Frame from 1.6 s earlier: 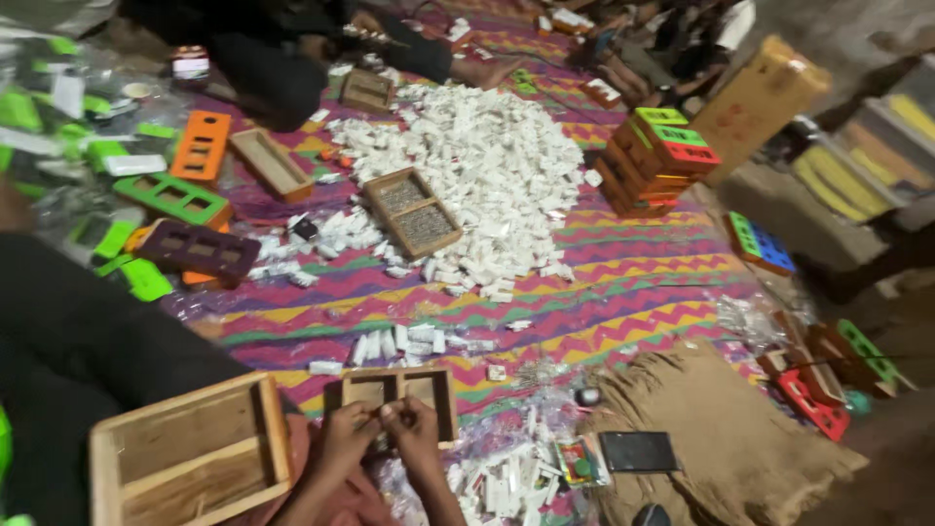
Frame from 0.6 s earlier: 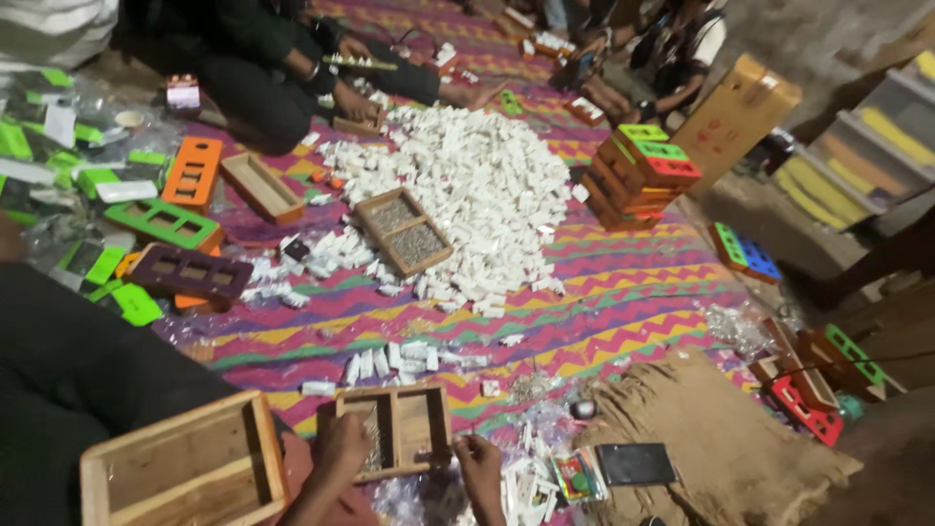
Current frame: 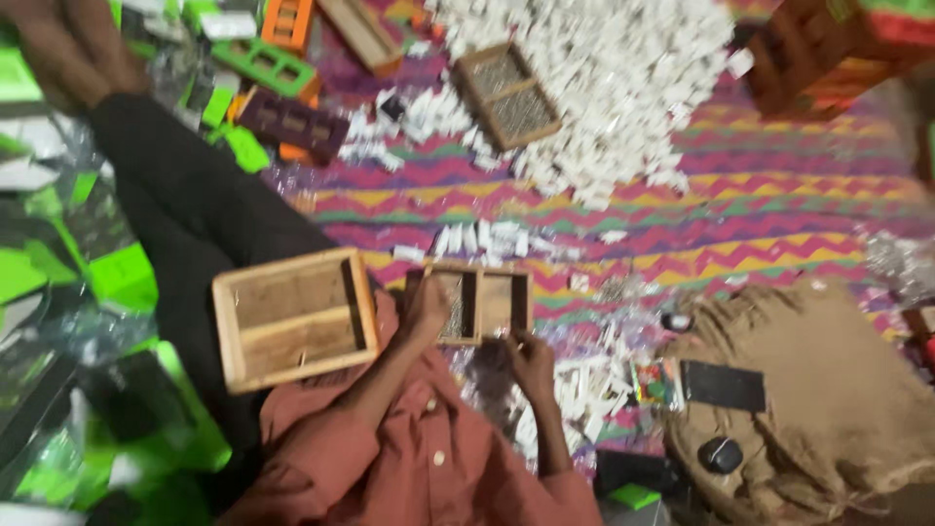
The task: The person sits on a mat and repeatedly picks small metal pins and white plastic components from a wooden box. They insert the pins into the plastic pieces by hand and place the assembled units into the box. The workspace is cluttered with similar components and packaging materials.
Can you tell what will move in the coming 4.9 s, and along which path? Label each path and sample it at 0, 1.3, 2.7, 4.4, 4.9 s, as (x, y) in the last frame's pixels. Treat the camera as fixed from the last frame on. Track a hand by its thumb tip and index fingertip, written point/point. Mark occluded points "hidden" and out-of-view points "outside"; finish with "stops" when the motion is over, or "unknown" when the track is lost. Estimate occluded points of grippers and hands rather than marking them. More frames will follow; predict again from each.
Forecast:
left hand: (436, 298)/(439, 298) (476, 301)/(485, 301) (472, 305)/(476, 301) unknown
right hand: (507, 339)/(509, 337) (458, 321)/(463, 312) (471, 308)/(469, 310) (475, 270)/(472, 271) (476, 285)/(472, 285)

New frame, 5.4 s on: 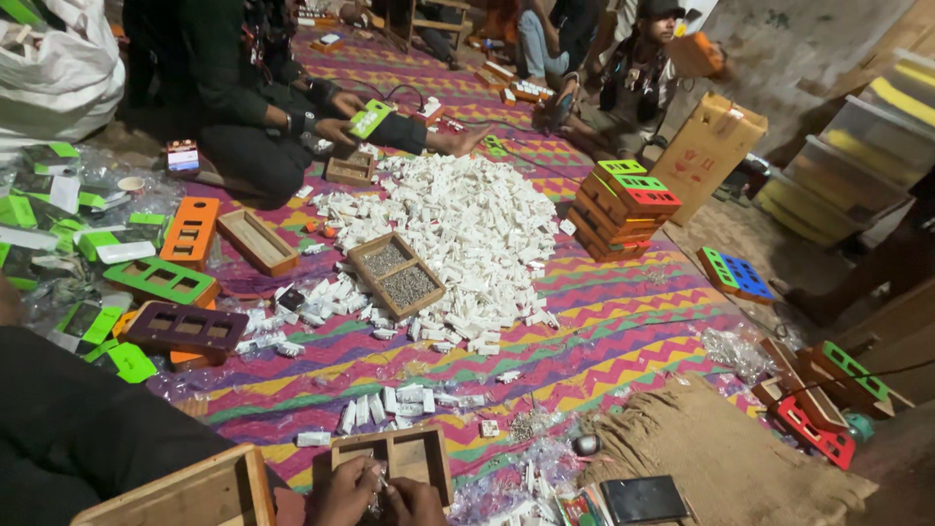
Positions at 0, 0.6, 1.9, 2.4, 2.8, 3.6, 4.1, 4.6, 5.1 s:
small bunch of metal pins: (380, 479) hidden hidden hidden hidden (417, 509) (415, 514) (414, 525) (403, 509)
left hand: (382, 466)/(385, 468) (397, 487)/(399, 485) (387, 486)/(387, 483) (362, 470)/(363, 460) (350, 480)/(349, 467) (351, 481)/(354, 474) (347, 485)/(349, 478) (348, 484)/(351, 472) (350, 476)/(354, 461)
right hand: (389, 488)/(387, 484) (421, 457)/(416, 454) (502, 436)/(497, 439) (412, 512)/(413, 514) outside outside outside outside/(406, 524) outside/(404, 522)

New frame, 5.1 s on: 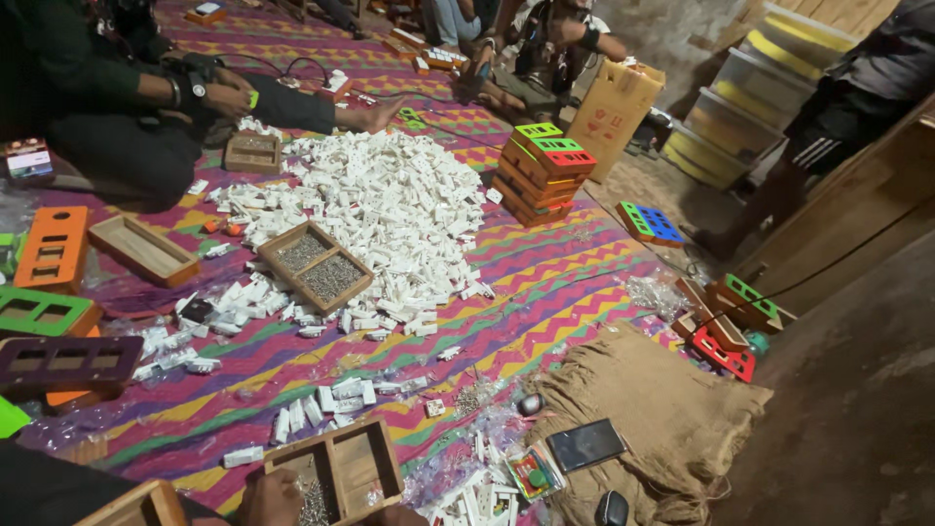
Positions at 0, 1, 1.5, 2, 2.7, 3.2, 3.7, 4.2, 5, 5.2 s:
small bunch of metal pins: (353, 504) (323, 477) (330, 479) (326, 482) (322, 483) (349, 456) (322, 472) stops
left hand: (293, 482)/(295, 467) (319, 477)/(321, 473) (327, 479)/(329, 481) (320, 470)/(323, 475) (312, 475)/(315, 466) (318, 480)/(324, 469) (312, 469)/(317, 468) (313, 472)/(315, 474) (296, 470)/(299, 471) (302, 476)/(302, 482)
right hand: outside/(355, 517) (332, 477)/(327, 475) (328, 484)/(326, 490) (337, 489)/(336, 482) (328, 483)/(327, 481) (347, 460)/(342, 465) (319, 477)/(318, 477) (317, 485)/(320, 490) (328, 482)/(328, 480) (327, 483)/(325, 481)

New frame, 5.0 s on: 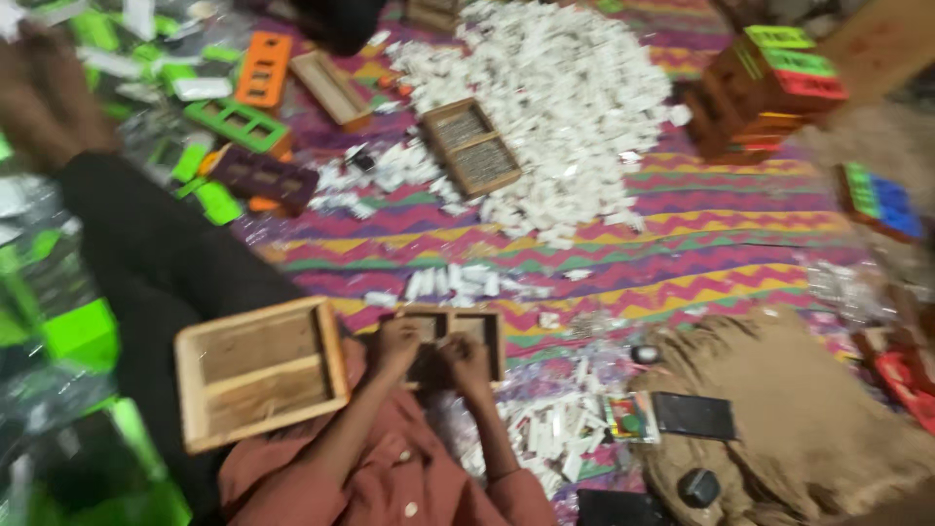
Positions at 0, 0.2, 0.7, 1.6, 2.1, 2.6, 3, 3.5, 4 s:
left hand: (419, 326)/(421, 327) (423, 333)/(421, 337) (418, 334)/(415, 327) (440, 342)/(442, 344) (439, 342)/(442, 345) (443, 345)/(447, 342) (428, 339)/(431, 332) (427, 335)/(432, 327) (451, 340)/(451, 326)
right hand: (442, 346)/(443, 344) (442, 347)/(441, 344) (442, 350)/(438, 346) (446, 347)/(446, 347) (443, 345)/(448, 346) (449, 347)/(452, 341) (449, 352)/(448, 351) (456, 402)/(455, 384) (446, 401)/(443, 390)

